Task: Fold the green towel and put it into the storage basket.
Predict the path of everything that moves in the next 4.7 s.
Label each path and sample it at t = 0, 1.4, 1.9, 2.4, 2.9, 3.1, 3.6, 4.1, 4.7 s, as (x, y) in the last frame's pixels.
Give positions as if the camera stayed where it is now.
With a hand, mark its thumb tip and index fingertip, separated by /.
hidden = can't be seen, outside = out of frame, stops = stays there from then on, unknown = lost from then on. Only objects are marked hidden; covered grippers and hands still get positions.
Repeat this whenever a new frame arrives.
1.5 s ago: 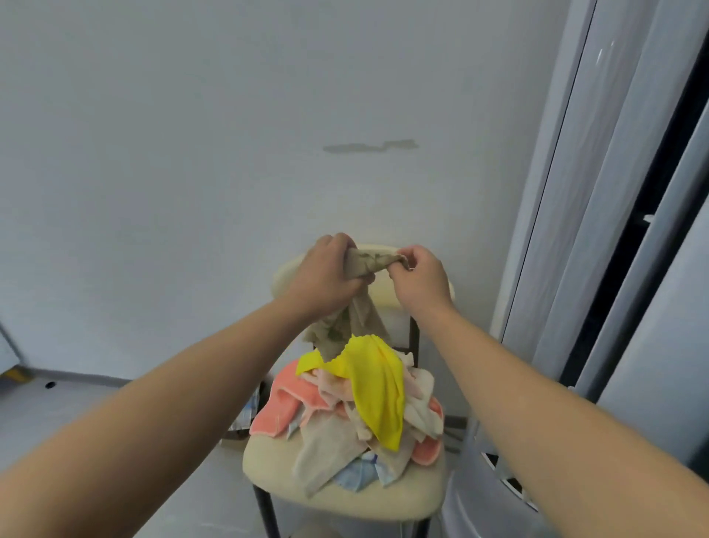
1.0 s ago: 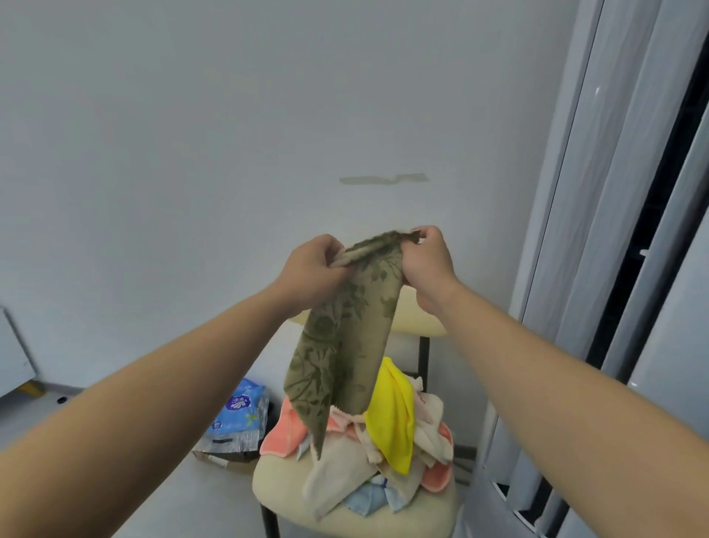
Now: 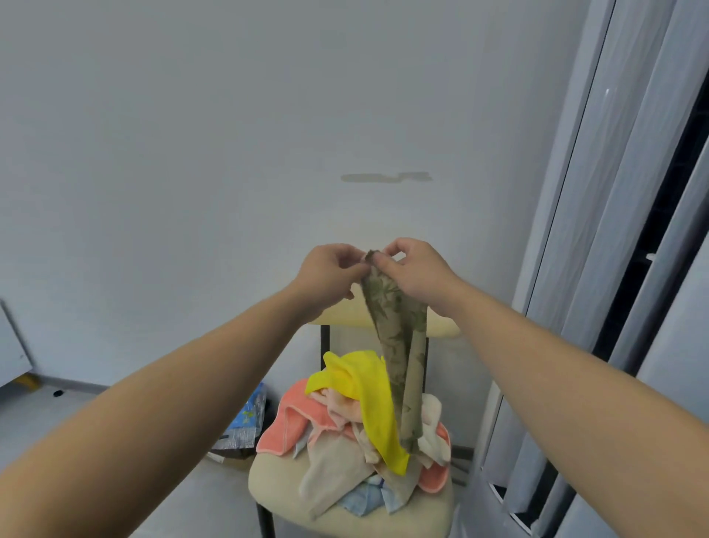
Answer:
green floral towel: (399, 333) (361, 348) (337, 341) (345, 356) (342, 341) (336, 344) (359, 352) (329, 354) (344, 346)
left hand: (368, 265)/(368, 265) (355, 303)/(355, 301) (330, 280)/(326, 276) (325, 282)/(319, 263) (341, 278)/(330, 280) (349, 277)/(333, 273) (348, 325)/(347, 318) (346, 313)/(336, 303) (330, 341)/(327, 327)
right hand: (370, 252)/(380, 262) (393, 287)/(405, 287) (376, 304)/(396, 306) (376, 285)/(379, 280) (386, 294)/(389, 292) (385, 302)/(384, 290) (366, 269)/(367, 275) (353, 282)/(353, 272) (386, 285)/(380, 287)

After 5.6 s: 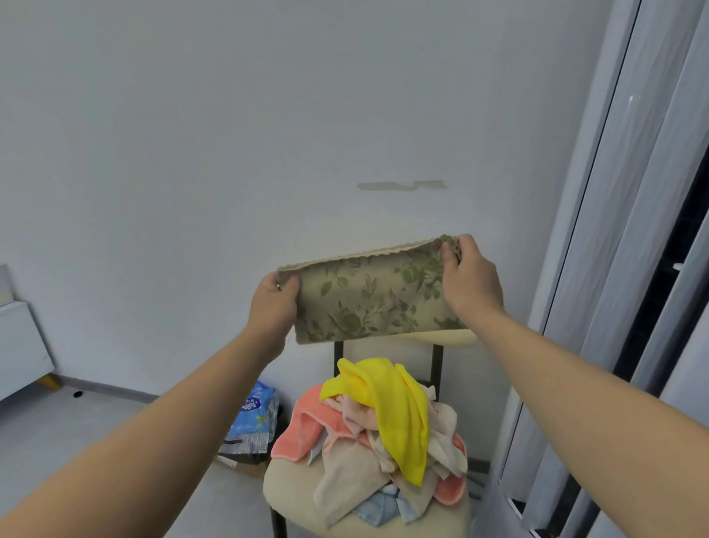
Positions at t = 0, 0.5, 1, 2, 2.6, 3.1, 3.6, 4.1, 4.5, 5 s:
green floral towel: (372, 296) (369, 314) (372, 327) (377, 363) (373, 383) (366, 388) (366, 357) (371, 346) (383, 345) (367, 321)
left hand: (293, 275)/(299, 277) (298, 289)/(294, 298) (304, 308)/(317, 300) (327, 345)/(330, 316) (346, 356)/(355, 321) (373, 320)/(376, 341) (346, 331)/(350, 287) (351, 306)/(361, 314) (354, 323)/(351, 299) (342, 306)/(345, 305)
right hand: (450, 243)/(454, 262) (438, 265)/(446, 291) (443, 293)/(428, 294) (424, 325)/(417, 300) (382, 356)/(374, 318) (382, 343)/(375, 297) (396, 330)/(357, 362) (369, 286)/(378, 288) (369, 287)/(383, 277) (396, 326)/(396, 321)

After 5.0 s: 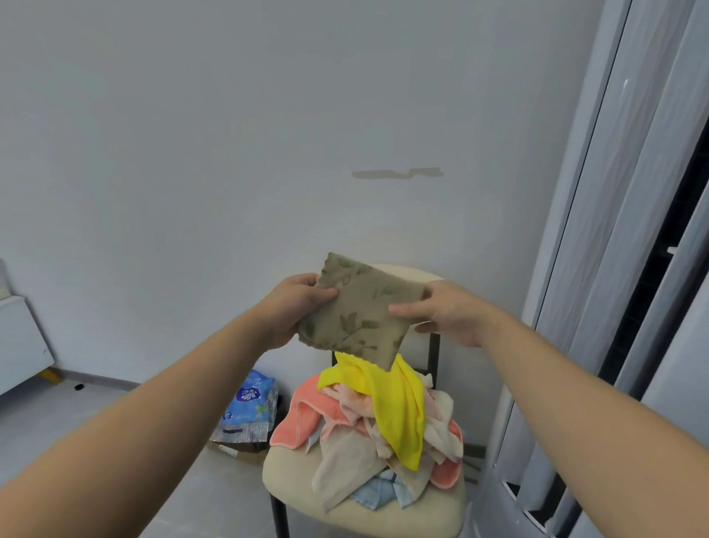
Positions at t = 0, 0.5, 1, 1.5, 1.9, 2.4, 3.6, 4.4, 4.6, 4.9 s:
green floral towel: (361, 308) (373, 309) (375, 320) (377, 325) (376, 327) (373, 340) (140, 173) outside outside outside
left hand: (335, 294)/(339, 293) (340, 277)/(341, 296) (350, 299)/(332, 277) (352, 341)/(353, 296) (349, 330)/(345, 324) (351, 333)/(358, 339) (92, 164)/(103, 176) outside outside outside
right hand: (389, 313)/(390, 308) (405, 276)/(405, 292) (408, 290)/(408, 273) (403, 344)/(394, 301) (404, 338)/(405, 331) (396, 334)/(395, 342) (174, 167)/(182, 179) outside outside outside

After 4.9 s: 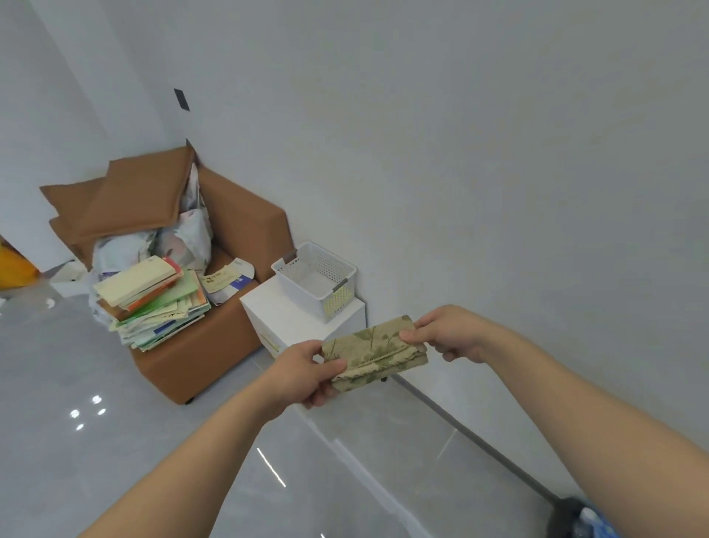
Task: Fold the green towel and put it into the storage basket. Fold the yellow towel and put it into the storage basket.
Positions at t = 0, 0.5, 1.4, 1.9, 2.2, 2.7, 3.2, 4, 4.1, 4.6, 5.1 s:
green floral towel: (373, 354) (317, 259) (307, 259) (323, 291) (325, 296) (322, 292) (320, 282) (309, 280) (309, 280) (309, 280) hidden
left hand: (344, 362)/(341, 363) (300, 263)/(298, 268) (296, 262)/(293, 254) (311, 296)/(311, 297) (315, 300)/(310, 297) (314, 297)/(315, 298) (308, 286)/(314, 285) (312, 223)/(315, 228) (325, 225)/(327, 229) (433, 330)/(432, 336) outside
right hand: (398, 340)/(409, 347) (339, 252)/(343, 257) (316, 249)/(307, 248) (327, 282)/(325, 282) (327, 289)/(326, 285) (330, 284)/(326, 283) (330, 281)/(328, 283) (338, 228)/(336, 225) (350, 227)/(348, 224) (462, 380)/(453, 365) outside

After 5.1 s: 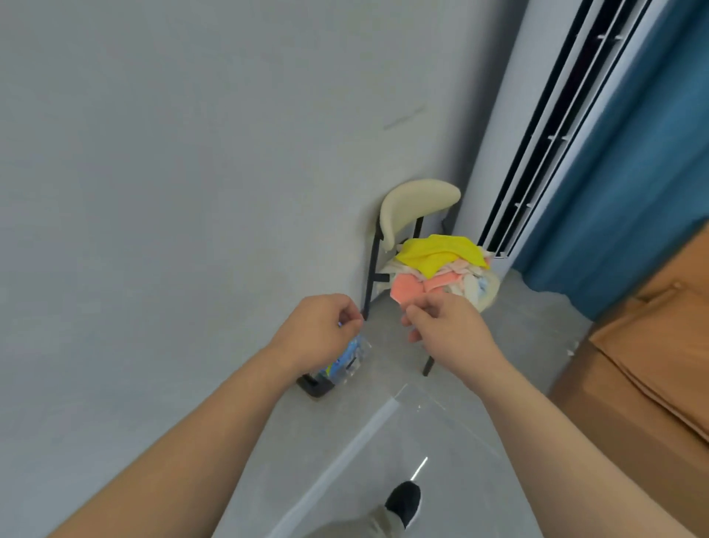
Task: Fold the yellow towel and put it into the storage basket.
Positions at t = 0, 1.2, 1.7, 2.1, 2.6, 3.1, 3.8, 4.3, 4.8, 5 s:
yellow towel: (440, 253) (440, 253) (440, 253) (440, 253) (440, 253) (451, 253) (481, 210) (490, 226) (492, 214) (494, 218)
left hand: (357, 321)/(358, 323) (515, 191)/(518, 191) (495, 172)/(492, 176) (508, 186)/(505, 190) (492, 236)/(491, 238) (498, 255)/(492, 254) (520, 220)/(506, 199) (521, 183)/(515, 188) (519, 183)/(522, 180) (518, 195)/(530, 188)
right hand: (414, 311)/(402, 313) (554, 166)/(549, 170) (523, 157)/(520, 162) (515, 174)/(513, 178) (489, 221)/(485, 225) (488, 236)/(481, 239) (518, 189)/(523, 181) (522, 168)/(523, 167) (525, 160)/(524, 160) (524, 162)/(525, 162)

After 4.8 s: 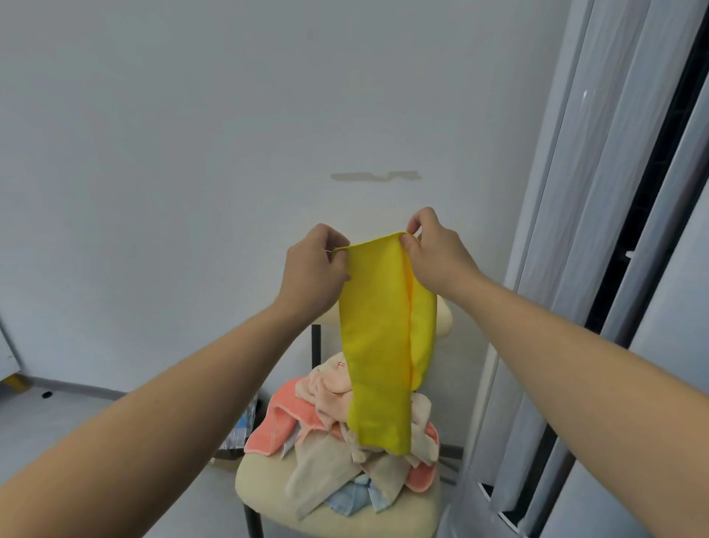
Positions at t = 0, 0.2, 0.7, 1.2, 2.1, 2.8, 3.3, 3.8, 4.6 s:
yellow towel: (383, 338) (383, 348) (382, 366) (373, 357) (368, 356) (364, 354) (359, 351) (351, 344) (356, 348)
left hand: (336, 251)/(343, 248) (325, 273)/(355, 271) (399, 313)/(381, 312) (359, 280)/(361, 274) (354, 279)/(342, 271) (342, 272)/(336, 266) (342, 266)/(330, 271) (357, 254)/(354, 249) (366, 287)/(349, 261)
right hand: (405, 230)/(411, 234) (406, 235)/(410, 237) (418, 259)/(388, 262) (434, 265)/(415, 261) (427, 270)/(416, 280) (409, 255)/(433, 271) (401, 277)/(415, 286) (374, 257)/(373, 231) (370, 248)/(373, 251)

